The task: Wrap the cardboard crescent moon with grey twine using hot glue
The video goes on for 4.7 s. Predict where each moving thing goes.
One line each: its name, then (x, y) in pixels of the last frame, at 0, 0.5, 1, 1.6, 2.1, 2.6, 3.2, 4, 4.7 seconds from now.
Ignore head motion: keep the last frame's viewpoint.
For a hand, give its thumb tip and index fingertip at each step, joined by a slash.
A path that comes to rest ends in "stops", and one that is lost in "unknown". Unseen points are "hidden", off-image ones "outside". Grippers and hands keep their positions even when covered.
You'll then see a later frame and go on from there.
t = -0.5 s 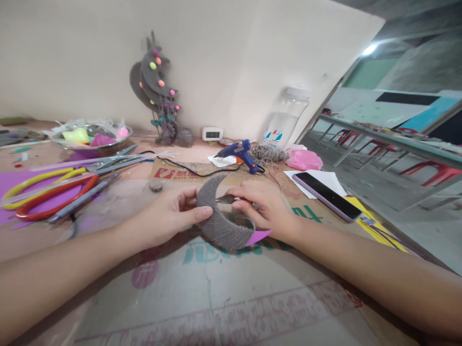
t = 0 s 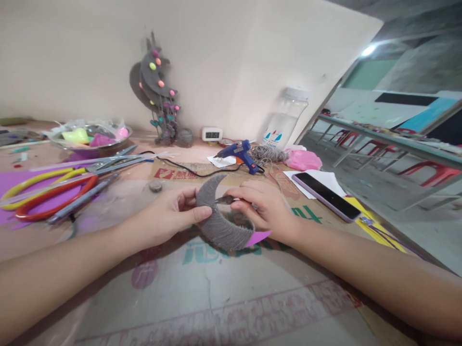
left hand: (217, 209)/(227, 199) (217, 213)/(228, 200) (218, 210)/(228, 200) (217, 208)/(222, 202) (217, 209)/(222, 199) (216, 210)/(222, 201) (216, 208)/(222, 200) (215, 209)/(215, 206) (217, 209)/(221, 202)

